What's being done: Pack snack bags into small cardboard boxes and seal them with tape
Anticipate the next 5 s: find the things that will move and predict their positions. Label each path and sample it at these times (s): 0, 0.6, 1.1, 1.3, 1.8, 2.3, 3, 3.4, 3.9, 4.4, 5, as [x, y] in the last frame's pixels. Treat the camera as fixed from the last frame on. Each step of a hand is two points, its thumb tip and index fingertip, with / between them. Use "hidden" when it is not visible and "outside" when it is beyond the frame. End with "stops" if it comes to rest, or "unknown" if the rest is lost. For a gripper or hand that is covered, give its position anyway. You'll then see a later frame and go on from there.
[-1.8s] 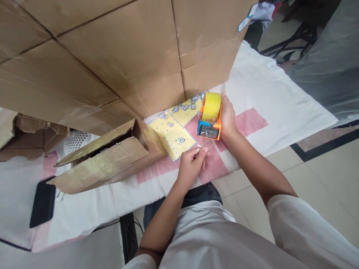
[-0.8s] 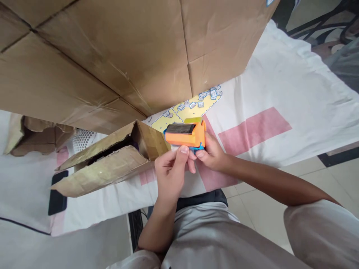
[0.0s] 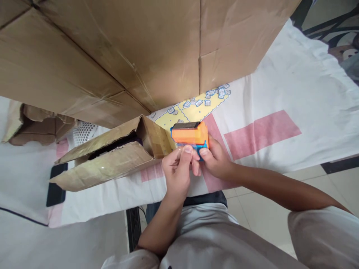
orange and blue tape dispenser with yellow roll: [191, 137] [191, 135] [214, 107] [222, 97] [223, 110] [220, 115] stops
strip of clear tape: hidden hidden [205, 147] [205, 144] [182, 166] [182, 185] [167, 205] [148, 200] [47, 161] [78, 150] [48, 141]
left hand: [188, 146]/[197, 160] [187, 142]/[197, 158] [212, 149]/[219, 168] [209, 150]/[215, 168] [183, 174]/[195, 189] [180, 198]/[193, 208] [172, 216]/[182, 216] [146, 197]/[154, 196] [120, 172]/[91, 150] [121, 169]/[63, 160] [121, 168]/[93, 153]

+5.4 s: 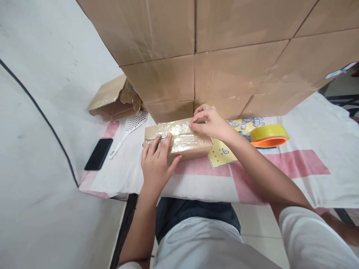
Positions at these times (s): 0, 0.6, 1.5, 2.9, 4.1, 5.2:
orange and blue tape dispenser with yellow roll: [266, 137] [266, 137] [266, 137] [256, 137] [309, 143] [309, 143]
long small cardboard box: [177, 140] [177, 138] [174, 137] [162, 131] stops
left hand: [179, 154]/[172, 136] [179, 153]/[172, 135] [180, 152]/[172, 134] [167, 145]/[160, 130] [166, 147]/[162, 132] [165, 147]/[161, 133]
right hand: [190, 125]/[190, 127] [192, 125]/[192, 123] [183, 162]/[179, 144] [263, 119]/[256, 117] [234, 140]/[231, 133] [216, 120]/[213, 121]

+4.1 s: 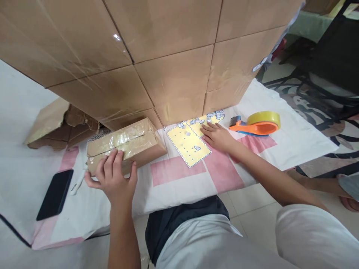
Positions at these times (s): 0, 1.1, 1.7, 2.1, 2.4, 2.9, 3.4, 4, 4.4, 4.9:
small white sticker: hidden [181, 122] [181, 130] [161, 135] [161, 137] [160, 136] [157, 134] [159, 135] [155, 135] [154, 135]
left hand: [134, 162]/[122, 149] [133, 163]/[123, 149] [187, 138]/[181, 131] [104, 151]/[83, 145] [105, 149]/[88, 146] [106, 150]/[88, 146] [107, 150]/[86, 145] [108, 150]/[90, 144] [103, 153]/[84, 147] [101, 153]/[86, 148]
right hand: [203, 136]/[200, 129] [181, 120]/[179, 123] [181, 129]/[180, 131] [160, 136]/[160, 136] [159, 138]/[161, 137] [158, 137]/[162, 132] [163, 142]/[155, 133] [166, 139]/[157, 137] [160, 149]/[152, 133] [161, 149]/[153, 133]

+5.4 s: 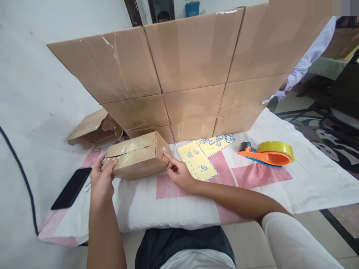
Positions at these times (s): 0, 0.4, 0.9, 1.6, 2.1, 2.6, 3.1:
long small cardboard box: [137, 157] [131, 157] [159, 154] [295, 122] [271, 106] hidden hidden
small white sticker: [164, 150] [155, 150] hidden hidden hidden hidden hidden
left hand: [118, 158]/[109, 153] [109, 164]/[100, 158] [129, 164]/[121, 145] [206, 177]/[210, 173] [199, 170]/[202, 169] [196, 169]/[199, 169] [138, 177]/[142, 175]
right hand: [167, 171]/[162, 153] [160, 174]/[154, 148] [197, 176]/[204, 127] [294, 143]/[349, 123] [260, 118]/[275, 99] unknown

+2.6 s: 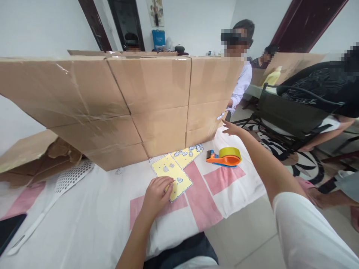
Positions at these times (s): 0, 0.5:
left hand: [171, 184]/[174, 183] [103, 209]/[109, 205]

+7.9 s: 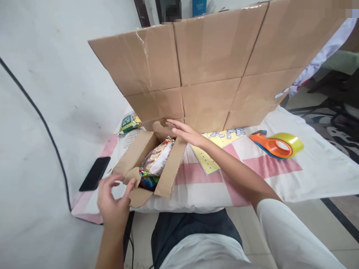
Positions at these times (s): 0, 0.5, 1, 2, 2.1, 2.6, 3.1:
small cardboard box with torn flaps: [151, 162] [151, 166] [151, 163] [159, 162] [160, 162] [156, 163] [155, 164]
right hand: [172, 130]/[165, 124] [169, 137]/[162, 141] [171, 130]/[164, 140] [180, 127]/[172, 116] [180, 125]/[173, 119] [178, 129]/[171, 117] [158, 152]/[151, 132]

